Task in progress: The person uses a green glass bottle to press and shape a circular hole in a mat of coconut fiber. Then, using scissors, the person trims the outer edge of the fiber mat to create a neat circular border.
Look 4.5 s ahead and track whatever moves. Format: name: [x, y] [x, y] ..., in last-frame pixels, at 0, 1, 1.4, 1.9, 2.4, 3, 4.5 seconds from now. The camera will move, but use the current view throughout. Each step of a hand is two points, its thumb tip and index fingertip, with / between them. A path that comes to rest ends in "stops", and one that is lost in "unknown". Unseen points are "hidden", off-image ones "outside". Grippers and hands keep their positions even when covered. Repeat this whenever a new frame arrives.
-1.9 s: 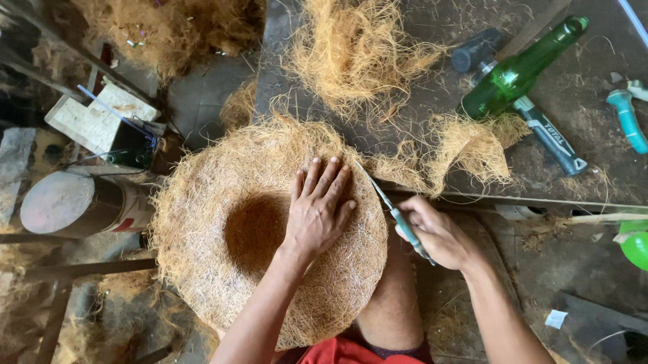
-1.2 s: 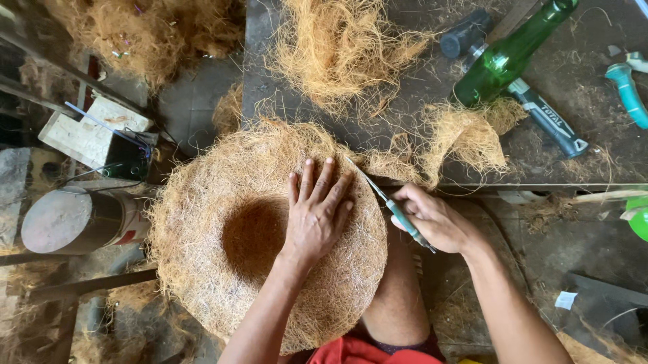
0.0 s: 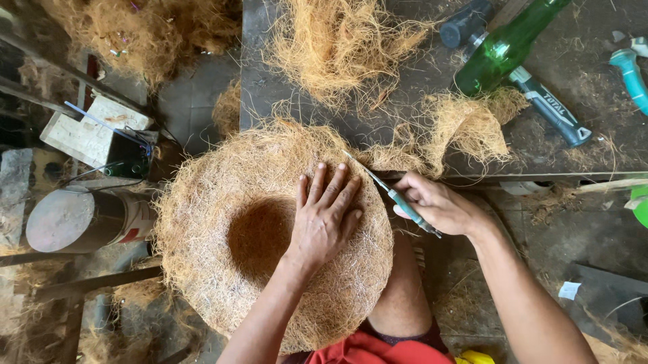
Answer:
teal-handled scissors: [392, 193] [424, 176] [431, 174] [397, 171] [421, 190] [435, 192] [403, 223]
large coconut fiber offcut: [463, 126] [463, 126] [463, 126] [477, 127] [437, 100] [415, 57] [415, 57]
left hand: [359, 213]/[359, 177] [393, 303]/[376, 238] [355, 320]/[367, 268] [467, 180]/[467, 138] [393, 85]/[385, 80] [351, 82]/[355, 15] [366, 225]/[358, 186]
right hand: [402, 206]/[397, 197] [436, 187]/[429, 188] [445, 185]/[436, 186] [424, 206]/[414, 193] [433, 208]/[424, 183] [450, 212]/[431, 188] [410, 240]/[404, 221]

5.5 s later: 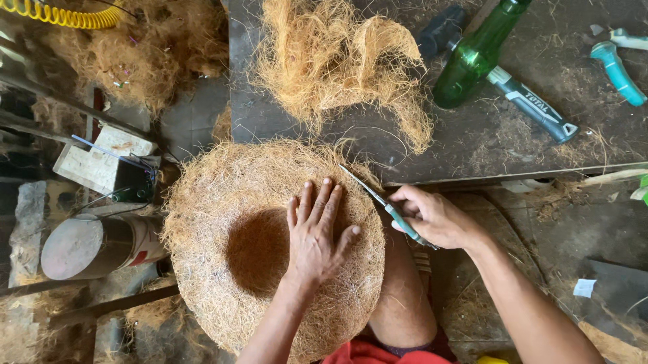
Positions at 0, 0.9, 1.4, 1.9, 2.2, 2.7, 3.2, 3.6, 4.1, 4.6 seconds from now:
round hat-shaped coconut fiber mat: [274, 251] [278, 253] [282, 253] [284, 240] [283, 241] [269, 252] [273, 249] stops
teal-handled scissors: [389, 208] [384, 193] [422, 164] [457, 172] [480, 190] [400, 219] [377, 198] [387, 147] [397, 127] [423, 190]
left hand: [361, 227]/[340, 187] [354, 224]/[341, 184] [272, 256]/[232, 227] [230, 263]/[189, 227] [236, 251]/[190, 220] [351, 208]/[328, 171] [352, 207]/[329, 172] [351, 195]/[330, 167] [353, 118]/[352, 101] [333, 102]/[332, 119]
right hand: [399, 221]/[392, 206] [393, 207]/[391, 192] [430, 170]/[425, 170] [462, 191]/[454, 168] [490, 214]/[480, 179] [412, 243]/[398, 216] [389, 209]/[379, 198] [402, 163]/[396, 147] [418, 135]/[406, 117] [432, 213]/[413, 189]

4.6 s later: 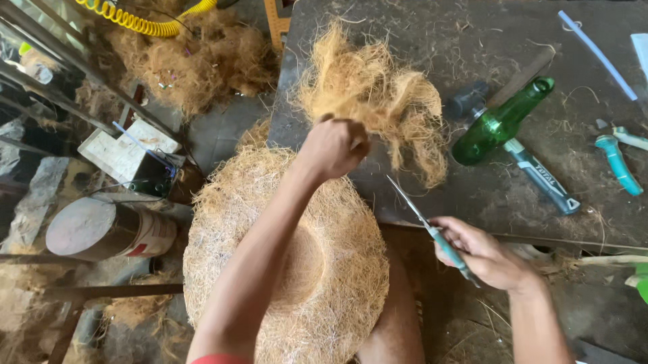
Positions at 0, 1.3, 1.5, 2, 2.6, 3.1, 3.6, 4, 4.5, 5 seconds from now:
round hat-shaped coconut fiber mat: [287, 259] [285, 264] [286, 263] [287, 259] [289, 252] [281, 257] [272, 260] [274, 257] [283, 262] [287, 264]
teal-handled scissors: [433, 232] [396, 255] [408, 238] [407, 216] [401, 223] [406, 241] [392, 251] [391, 246] stops
left hand: [367, 139]/[362, 152] [371, 249]/[360, 217] [367, 251]/[357, 217] [243, 247]/[202, 230] [238, 246]/[195, 225] [246, 244]/[210, 206] [308, 239]/[293, 201] [352, 234]/[345, 203] [362, 246]/[356, 213] [365, 250]/[360, 216]
right hand: [439, 254]/[424, 229] [399, 279]/[396, 260] [412, 255]/[405, 243] [402, 234]/[404, 217] [397, 244]/[395, 214] [412, 261]/[403, 244] [395, 269]/[391, 258] [393, 262]/[388, 250] [404, 263]/[398, 253] [397, 258]/[396, 246]

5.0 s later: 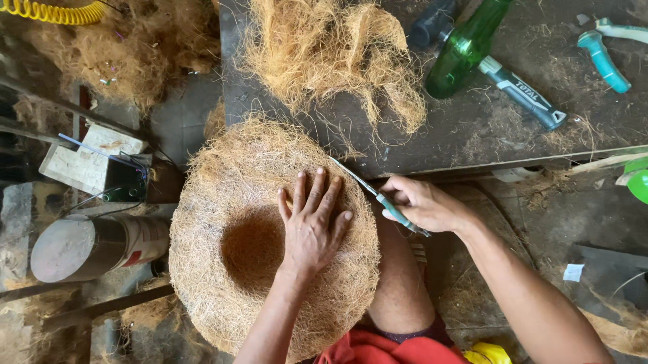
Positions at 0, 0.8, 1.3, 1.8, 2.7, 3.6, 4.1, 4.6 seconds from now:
round hat-shaped coconut fiber mat: [273, 243] [282, 250] [289, 249] [274, 239] [268, 239] [277, 249] [278, 251] [279, 245]
teal-handled scissors: [381, 198] [383, 194] [384, 193] [383, 201] [371, 189] [375, 193] [377, 191] [389, 198]
left hand: [350, 212]/[339, 177] [364, 231]/[355, 195] [250, 258]/[187, 237] [228, 227]/[185, 196] [336, 198]/[327, 165] [351, 217]/[346, 182] [300, 226]/[277, 191] [234, 244]/[188, 205]

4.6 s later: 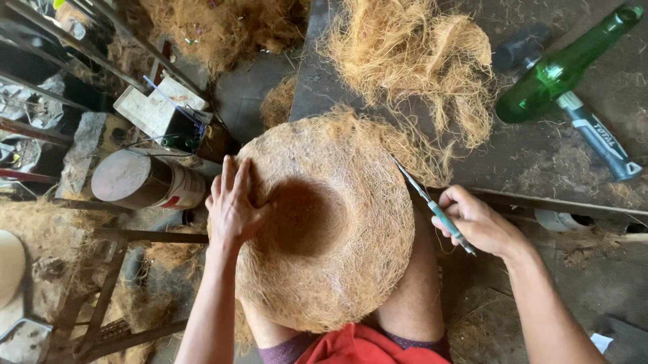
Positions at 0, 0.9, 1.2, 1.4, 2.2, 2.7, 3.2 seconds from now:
teal-handled scissors: [432, 205] [426, 205] [418, 192] [421, 191] [426, 196] [434, 200] [418, 190]
left hand: [276, 208]/[246, 162] [389, 189]/[382, 152] [388, 189]/[382, 152] [389, 188]/[383, 152] [402, 213]/[395, 174] [403, 229]/[399, 184] [391, 204]/[378, 166]
right hand: [435, 221]/[438, 211] [429, 220]/[430, 211] [419, 204]/[423, 197] [420, 204]/[426, 198] [431, 209]/[440, 205] [450, 217]/[444, 201] [428, 199]/[430, 207]

